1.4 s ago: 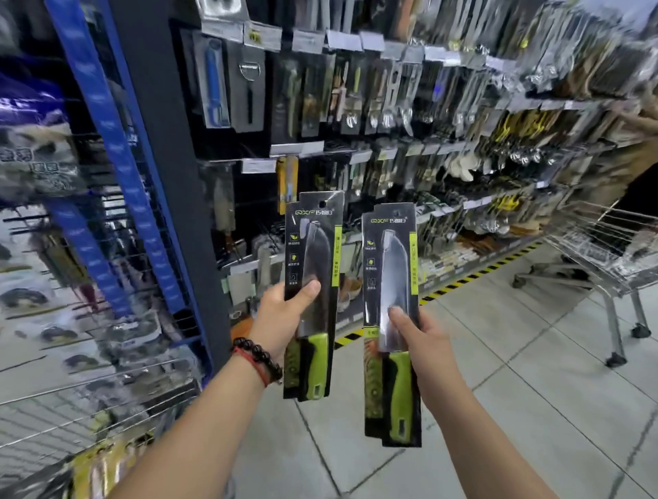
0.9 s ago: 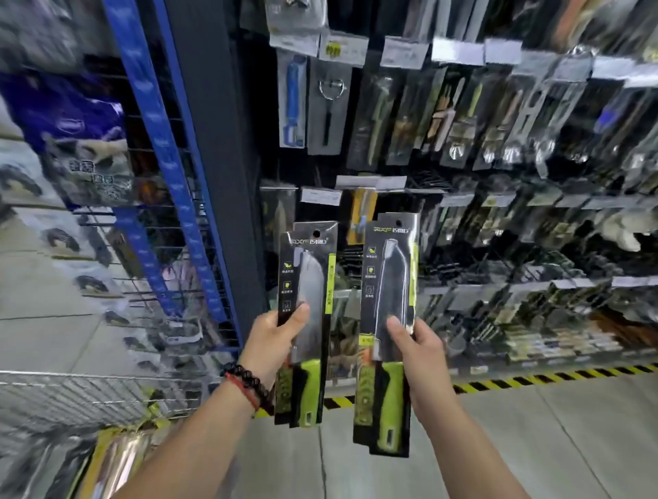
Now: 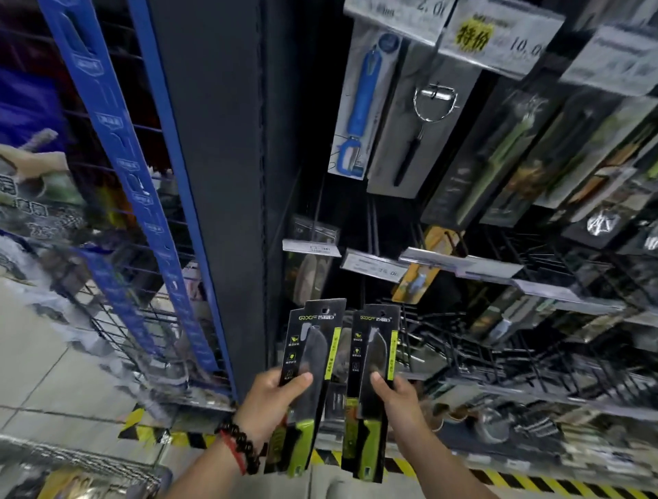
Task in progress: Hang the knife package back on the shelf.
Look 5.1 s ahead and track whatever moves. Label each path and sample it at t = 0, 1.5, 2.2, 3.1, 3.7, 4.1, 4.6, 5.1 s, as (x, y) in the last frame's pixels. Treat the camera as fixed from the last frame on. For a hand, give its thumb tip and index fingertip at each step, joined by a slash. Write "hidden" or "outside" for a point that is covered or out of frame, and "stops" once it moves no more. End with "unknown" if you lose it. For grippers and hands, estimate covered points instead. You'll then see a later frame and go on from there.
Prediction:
black packs of green-handled knives: (371, 391) (357, 300) (355, 274) hidden hidden hidden hidden hidden
black packs of green-handled knives: (306, 386) (314, 379) (347, 377) (363, 338) (356, 340) (355, 306) (353, 292) (353, 292)
left hand: (310, 375)/(312, 379) (321, 362)/(321, 366) (346, 341)/(351, 353) (272, 266)/(216, 224) (264, 265)/(218, 223) (263, 266)/(216, 224) (266, 268)/(216, 225) (286, 342)/(275, 318)
right hand: (376, 373)/(380, 368) (354, 289)/(361, 287) (345, 376)/(345, 373) (365, 331)/(362, 330) (359, 333)/(356, 331) (354, 298)/(362, 297) (368, 310)/(366, 312) (360, 332)/(352, 334)

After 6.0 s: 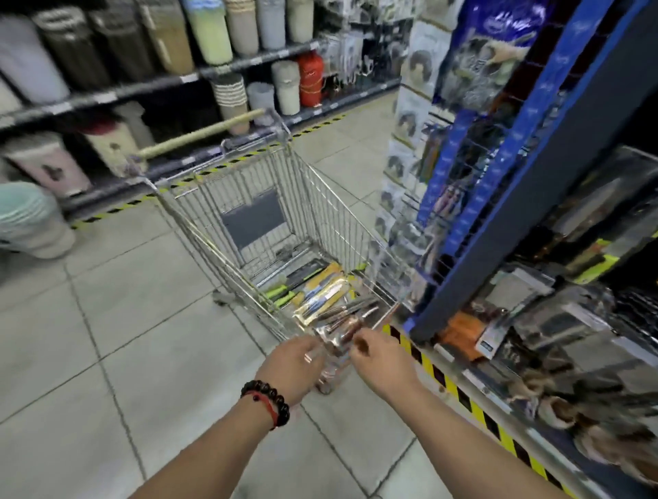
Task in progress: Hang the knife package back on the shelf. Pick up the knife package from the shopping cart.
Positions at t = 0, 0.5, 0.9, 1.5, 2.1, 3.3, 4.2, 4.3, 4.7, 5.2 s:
black packs of green-handled knives: (301, 281) (301, 281) (301, 281) (301, 281) (295, 289) (293, 263) (169, 275) (144, 292) (60, 489) outside
black packs of green-handled knives: (291, 275) (291, 275) (291, 275) (291, 275) (287, 284) (283, 260) (230, 224) (219, 237) (218, 352) (382, 424)
left hand: (322, 350)/(326, 344) (158, 323)/(171, 314) (179, 241)/(189, 240) (241, 221)/(251, 223) (278, 270)/(277, 271) (288, 238)/(288, 242) (187, 168)/(224, 195) (171, 182)/(201, 210) (157, 314)/(170, 324) (371, 411)/(354, 408)
right hand: (353, 346)/(356, 346) (177, 316)/(188, 316) (213, 250)/(216, 255) (259, 240)/(260, 243) (276, 286)/(285, 295) (293, 243)/(293, 262) (152, 263)/(159, 266) (128, 282)/(132, 283) (30, 483)/(46, 479) outside

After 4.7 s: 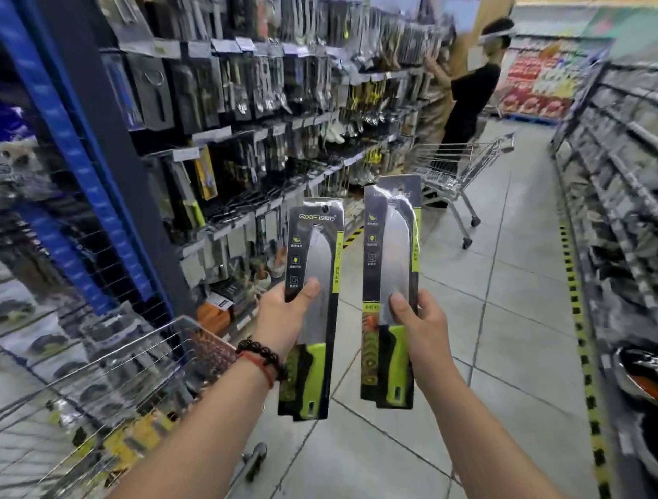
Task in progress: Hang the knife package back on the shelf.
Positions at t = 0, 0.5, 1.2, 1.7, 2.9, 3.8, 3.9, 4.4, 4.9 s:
black packs of green-handled knives: (391, 292) (387, 212) (330, 165) (274, 162) (204, 162) (192, 163) (190, 164) (183, 150) (183, 150)
black packs of green-handled knives: (311, 309) (328, 235) (292, 185) (252, 188) (206, 205) (205, 199) (206, 197) (209, 195) (211, 192)
left hand: (315, 278)/(313, 291) (329, 213)/(328, 223) (288, 169)/(288, 175) (244, 181)/(245, 184) (197, 203)/(197, 207) (197, 199)/(198, 200) (198, 196)/(203, 201) (201, 195)/(203, 195) (191, 185)/(186, 183)
right hand: (394, 293)/(390, 292) (386, 221)/(384, 223) (328, 181)/(326, 176) (264, 180)/(262, 183) (199, 186)/(198, 190) (186, 184)/(188, 189) (185, 186)/(185, 190) (193, 185)/(194, 188) (201, 183)/(201, 184)

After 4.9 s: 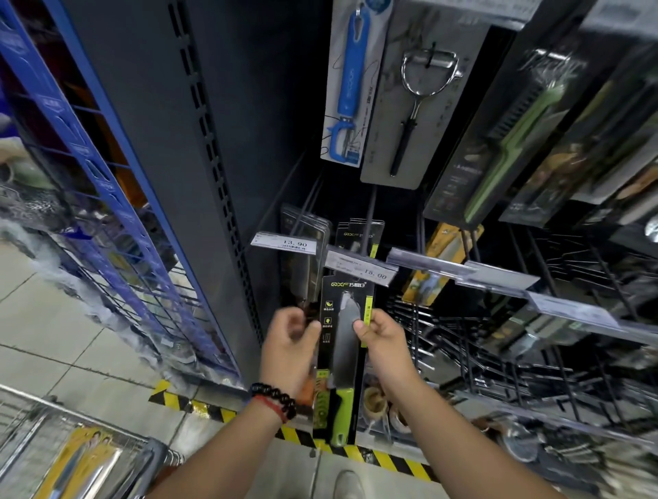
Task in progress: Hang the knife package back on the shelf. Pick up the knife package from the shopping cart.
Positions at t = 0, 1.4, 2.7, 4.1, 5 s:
black packs of green-handled knives: (341, 360) (351, 328) (348, 311) (337, 319) hidden
left hand: (318, 322)/(310, 315) (244, 265)/(206, 208) (245, 262)/(207, 208) outside/(198, 469) unknown
right hand: (354, 323)/(350, 325) (363, 308)/(358, 305) (361, 288)/(356, 283) (290, 454)/(286, 465) outside

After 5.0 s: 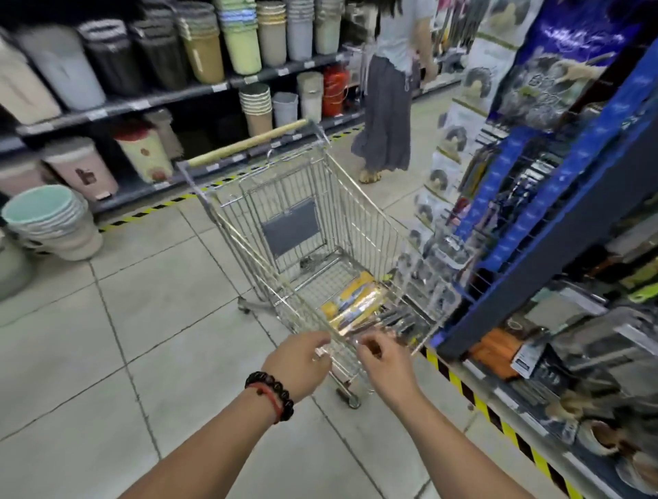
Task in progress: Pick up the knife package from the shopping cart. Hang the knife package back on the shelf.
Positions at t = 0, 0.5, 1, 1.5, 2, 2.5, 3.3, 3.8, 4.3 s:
yellow pack with blue-handled knife: (360, 308) (360, 308) (360, 308) (360, 308) (356, 311) (356, 297) (313, 274) outside outside
yellow pack with blue-handled knife: (347, 297) (347, 297) (347, 297) (347, 297) (349, 296) (338, 273) (324, 227) (286, 415) outside
left hand: (328, 351)/(333, 335) (314, 265)/(320, 261) (327, 238)/(332, 239) (342, 274)/(340, 275) (350, 299)/(347, 295) (351, 262)/(343, 264) (344, 224)/(346, 225) (324, 435)/(329, 446) outside
right hand: (360, 349)/(357, 351) (350, 273)/(344, 269) (367, 254)/(364, 254) (351, 297)/(358, 299) (349, 311)/(374, 309) (356, 289)/(367, 299) (325, 270)/(324, 271) outside outside

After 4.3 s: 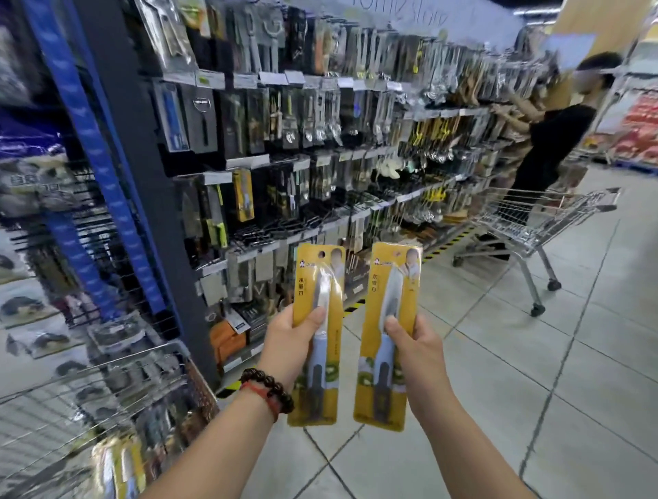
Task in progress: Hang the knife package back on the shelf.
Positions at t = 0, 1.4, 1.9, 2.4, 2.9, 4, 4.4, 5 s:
yellow pack with blue-handled knife: (388, 335) (313, 179) (266, 183) (258, 176) (257, 179) (248, 136) stops
yellow pack with blue-handled knife: (317, 334) (291, 209) (255, 210) (256, 205) (257, 206) (259, 207) (251, 203) (248, 199)
left hand: (321, 306)/(326, 305) (280, 196)/(283, 201) (245, 199)/(250, 203) (245, 198)/(249, 197) (246, 199)/(251, 201) (251, 198)/(255, 198) (205, 199)/(185, 195) (171, 190)/(147, 164)
right hand: (388, 317)/(384, 316) (299, 195)/(300, 200) (257, 198)/(257, 203) (249, 193)/(246, 194) (248, 194)/(245, 196) (255, 197)/(251, 199) (248, 190)/(253, 198) (244, 187)/(242, 190)

